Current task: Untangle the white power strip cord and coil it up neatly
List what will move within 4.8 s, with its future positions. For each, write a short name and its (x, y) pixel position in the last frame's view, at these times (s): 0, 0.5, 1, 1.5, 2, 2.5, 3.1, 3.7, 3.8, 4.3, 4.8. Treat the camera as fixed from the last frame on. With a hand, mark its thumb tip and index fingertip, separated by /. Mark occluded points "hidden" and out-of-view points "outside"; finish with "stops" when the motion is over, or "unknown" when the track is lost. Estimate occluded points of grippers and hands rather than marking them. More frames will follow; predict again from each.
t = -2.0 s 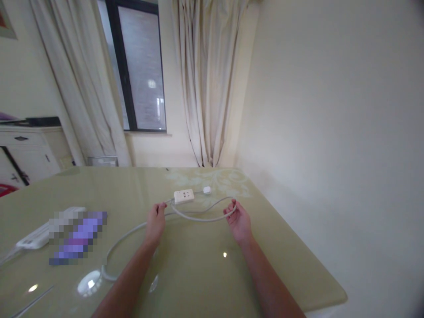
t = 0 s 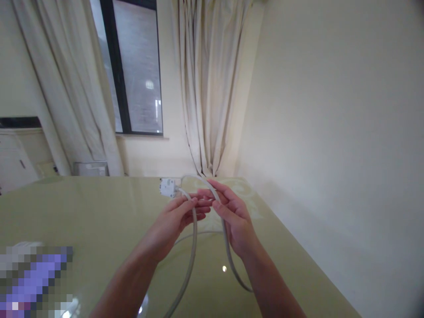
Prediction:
white power strip with cord: (168, 187) (153, 196) (197, 188) (178, 186) (193, 186) (186, 190) (189, 198) (164, 184) (149, 183) (105, 167) (154, 171)
left hand: (197, 198)/(203, 197) (185, 192)/(188, 186) (225, 213)/(221, 235) (211, 199)/(212, 210) (221, 216)/(220, 236) (210, 205)/(218, 222) (215, 212)/(217, 238) (191, 190)/(191, 198) (178, 185)/(179, 191) (99, 180)/(95, 190) (149, 186)/(143, 201)
right hand: (214, 202)/(210, 182) (198, 214)/(198, 216) (214, 195)/(209, 192) (205, 204)/(200, 194) (209, 203)/(200, 204) (207, 213)/(196, 195) (206, 212)/(196, 214) (165, 248)/(172, 211) (147, 278)/(142, 261) (232, 195)/(228, 193) (235, 194)/(230, 191)

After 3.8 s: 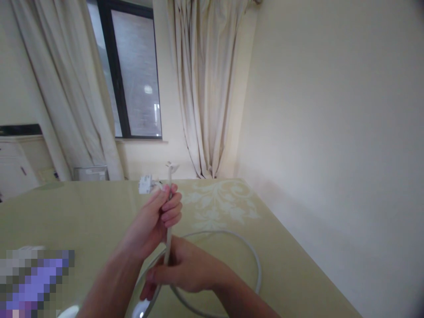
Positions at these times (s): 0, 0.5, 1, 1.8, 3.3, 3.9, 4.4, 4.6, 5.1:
white power strip with cord: (146, 185) (105, 170) (152, 174) (217, 245) (216, 231) (220, 228) (214, 232) (214, 229) (226, 233)
left hand: (175, 187)/(176, 192) (99, 183)/(95, 192) (147, 188)/(141, 203) (210, 214)/(208, 232) (206, 220)/(211, 211) (203, 234)/(203, 214) (201, 206)/(196, 207) (195, 216)/(193, 216) (189, 215)/(190, 221)
right hand: (145, 276)/(140, 260) (229, 195)/(225, 194) (231, 194)/(227, 191) (209, 208)/(210, 208) (218, 206)/(218, 195) (204, 219)/(210, 221) (205, 200)/(206, 204) (207, 202)/(209, 207) (223, 213)/(224, 215)

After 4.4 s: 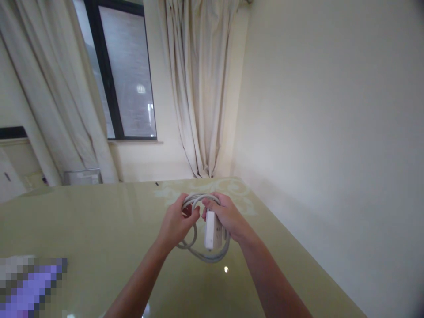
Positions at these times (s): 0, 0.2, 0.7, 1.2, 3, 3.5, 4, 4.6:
white power strip with cord: (213, 230) (212, 227) (224, 231) hidden (235, 206) (229, 214) (222, 216) (220, 223)
left hand: (199, 205)/(194, 206) (193, 215)/(192, 215) (187, 214)/(188, 221) (186, 214)/(186, 223) (198, 252)/(193, 267) (198, 250)/(193, 264) (195, 248)/(192, 261) (161, 222)/(167, 224)
right hand: (203, 198)/(204, 202) (205, 200)/(207, 205) (221, 211)/(222, 213) unknown

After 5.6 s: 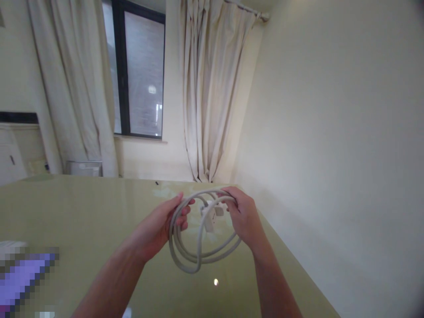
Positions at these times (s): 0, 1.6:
white power strip with cord: (209, 218) (190, 192)
left hand: (186, 196)/(191, 205) (176, 187)/(181, 196)

